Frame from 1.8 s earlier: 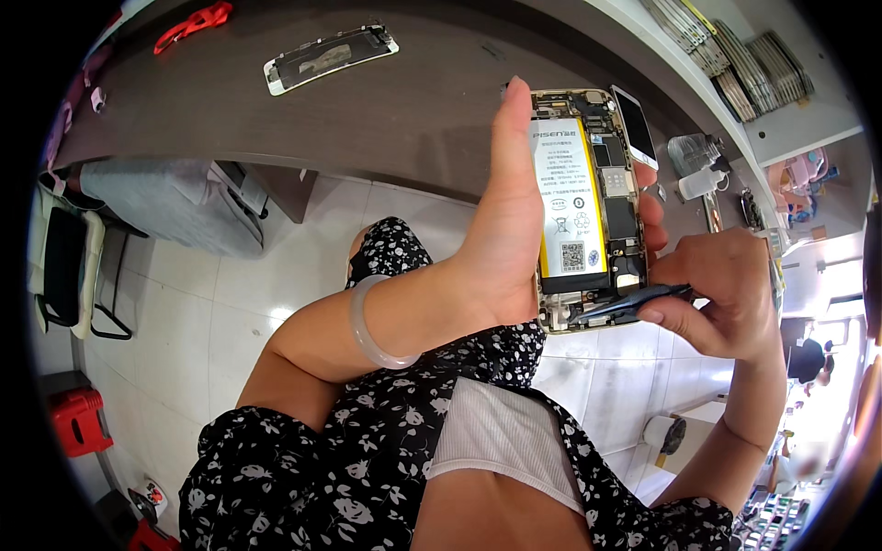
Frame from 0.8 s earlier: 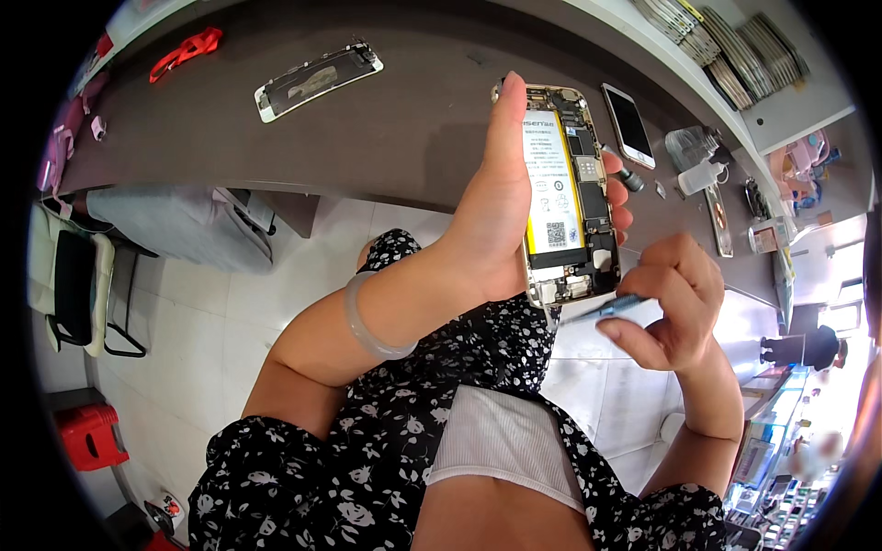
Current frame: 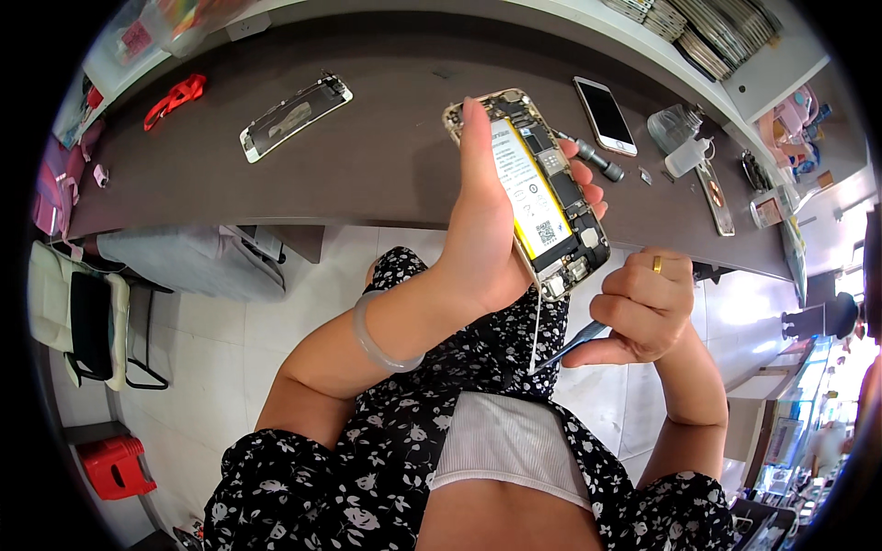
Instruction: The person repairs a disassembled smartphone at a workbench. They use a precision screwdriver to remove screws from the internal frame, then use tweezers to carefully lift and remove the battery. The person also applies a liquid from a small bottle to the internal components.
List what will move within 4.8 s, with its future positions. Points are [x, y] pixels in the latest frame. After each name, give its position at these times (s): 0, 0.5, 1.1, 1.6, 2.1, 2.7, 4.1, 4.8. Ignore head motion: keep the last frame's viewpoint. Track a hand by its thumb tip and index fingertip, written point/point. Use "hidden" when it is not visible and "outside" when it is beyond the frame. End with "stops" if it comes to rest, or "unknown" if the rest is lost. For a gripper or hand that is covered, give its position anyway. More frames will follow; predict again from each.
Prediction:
opened smartphone body with battery: [533, 190] [529, 190] [525, 199] [536, 204] [540, 205] [550, 207] [552, 216] [551, 220]
dark blue tweezers: [582, 339] [584, 292] [589, 346] [581, 310] [559, 290] [539, 312] [559, 298] [560, 296]
white battery adhesive strip: [536, 333] [535, 300] [527, 341] [528, 313] [507, 296] [497, 311] [519, 298] [522, 299]
left hand: [443, 102]/[579, 148] [420, 137]/[568, 159] [426, 108]/[571, 156] [445, 109]/[580, 168] [481, 105]/[579, 185] [507, 97]/[585, 179] [509, 114]/[598, 205] [516, 112]/[589, 188]
right hand: [558, 360]/[607, 316] [546, 318]/[585, 285] [562, 378]/[607, 326] [547, 337]/[587, 290] [547, 299]/[565, 272] [535, 322]/[559, 308] [563, 304]/[574, 287] [561, 306]/[575, 284]

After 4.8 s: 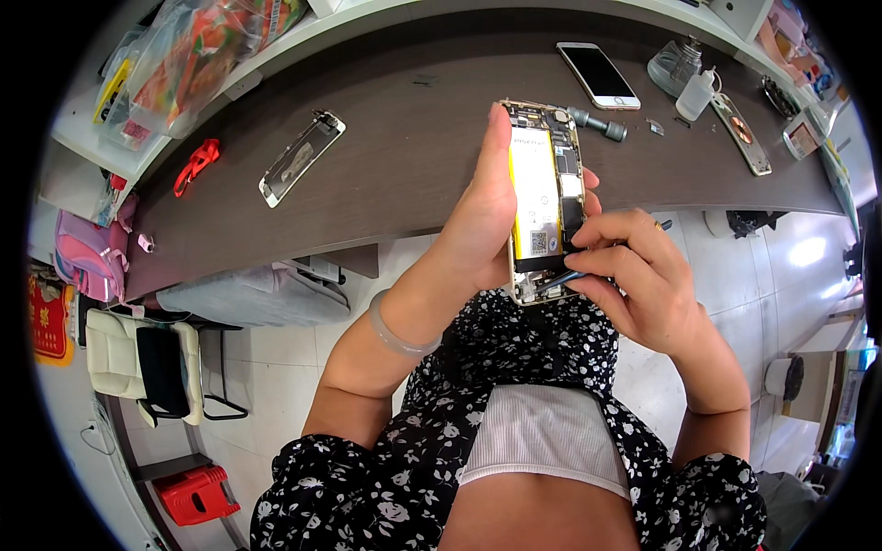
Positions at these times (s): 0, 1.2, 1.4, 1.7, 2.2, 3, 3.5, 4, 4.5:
opened smartphone body with battery: [546, 200] [525, 169] [511, 156] [499, 139] [525, 158] [536, 174] stops
dark blue tweezers: [571, 277] [563, 331] [559, 337] [560, 342] [553, 273] [565, 261] [579, 257] [585, 260] [588, 250]
white battery adhesive strip: [531, 287] [526, 314] [521, 306] [518, 294] [523, 273] [526, 267] [530, 267] [538, 267] [535, 261]
left hand: [477, 102]/[581, 156] [430, 75]/[572, 137] [419, 68]/[564, 120] [399, 56]/[543, 102] [420, 75]/[576, 131] [444, 84]/[585, 142] [449, 83]/[590, 148] [448, 72]/[588, 148] [449, 75]/[587, 149]
right hand: [576, 287]/[581, 262] [554, 335]/[572, 319] [552, 336]/[572, 322] [553, 343]/[572, 329] [583, 281]/[569, 264] [572, 272]/[576, 246] [582, 263]/[580, 240] [583, 269]/[592, 245] [588, 259]/[593, 235]

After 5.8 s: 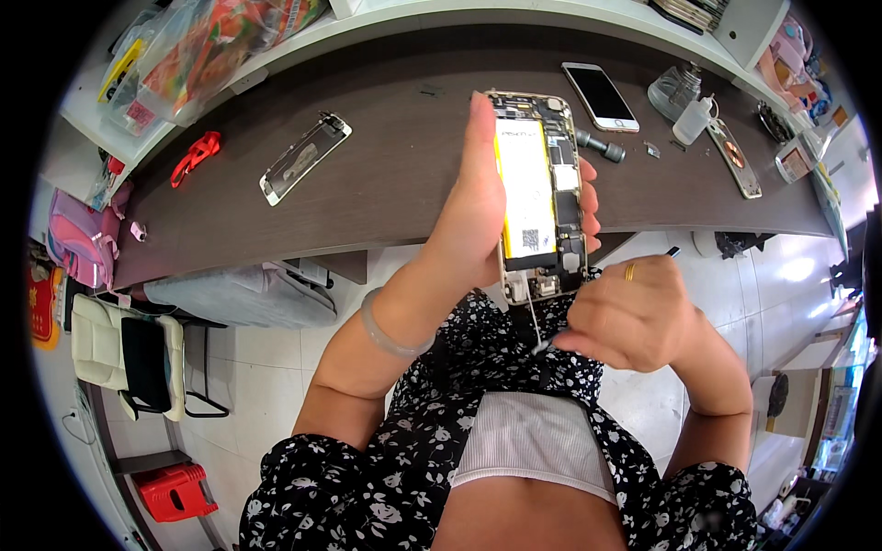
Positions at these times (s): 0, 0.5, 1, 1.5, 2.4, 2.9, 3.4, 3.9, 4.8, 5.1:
opened smartphone body with battery: [536, 196] [504, 158] [532, 182] [535, 183] [533, 189] [526, 192] [521, 183] [505, 159] [424, 107] [429, 117]
dark blue tweezers: [562, 339] [564, 367] [566, 278] [577, 260] [579, 267] [574, 266] [565, 347] [564, 369] [565, 399] [612, 253]
white battery adhesive strip: [533, 317] [525, 318] [528, 280] [532, 269] [529, 273] [525, 270] [515, 322] [511, 315] [561, 248] [575, 227]
left hand: [458, 90]/[587, 172] [406, 70]/[554, 125] [451, 81]/[584, 154] [457, 82]/[585, 159] [443, 93]/[587, 159] [452, 92]/[580, 169] [441, 93]/[572, 161] [421, 74]/[550, 132] [346, 56]/[463, 72] [336, 62]/[472, 78]
right hand: [561, 334]/[583, 316] [555, 361]/[580, 353] [595, 286]/[578, 261] [592, 266]/[589, 246] [588, 275]/[590, 249] [576, 280]/[601, 264] [561, 347]/[596, 327] [555, 377]/[598, 350] [563, 390]/[603, 372] [591, 268]/[627, 252]

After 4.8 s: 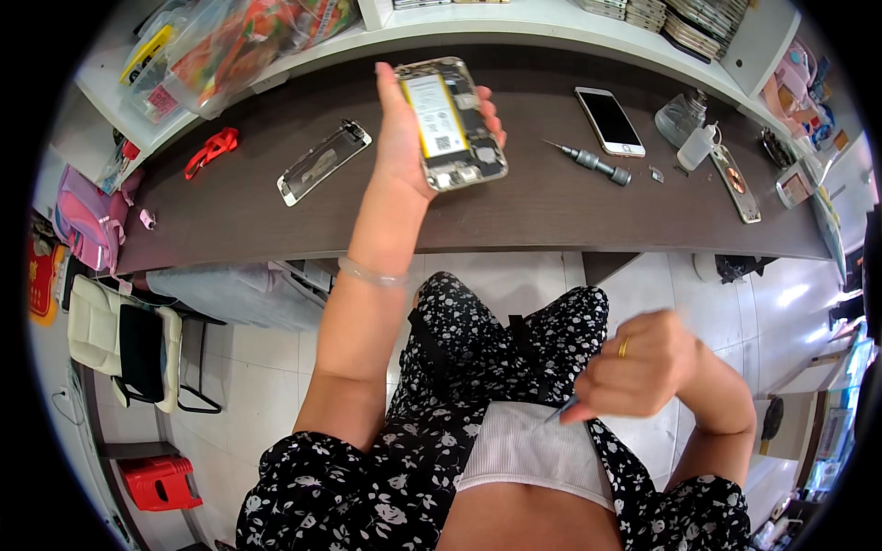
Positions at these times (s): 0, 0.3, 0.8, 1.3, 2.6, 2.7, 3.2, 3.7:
opened smartphone body with battery: [449, 123] [455, 132] [465, 191] [460, 204] [466, 183] stops
dark blue tweezers: [566, 406] [617, 270] [606, 228] [588, 223] [594, 271] [601, 276] [638, 311] [694, 298]
white battery adhesive strip: [569, 264] [584, 245] [590, 226] [569, 226] [552, 258] [543, 263] hidden hidden
left hand: [377, 66]/[487, 92] [369, 71]/[495, 98] [469, 150]/[470, 131] [470, 172]/[435, 157] [563, 278]/[571, 237] [562, 276]/[566, 258] [545, 299]/[531, 298] [597, 212]/[614, 203]
right hand: [564, 398]/[603, 381] [597, 283]/[630, 270] [596, 233]/[608, 227] [581, 233]/[589, 227] [582, 280]/[584, 262] [588, 284]/[591, 270] [645, 312]/[654, 305] [688, 302]/[696, 298]

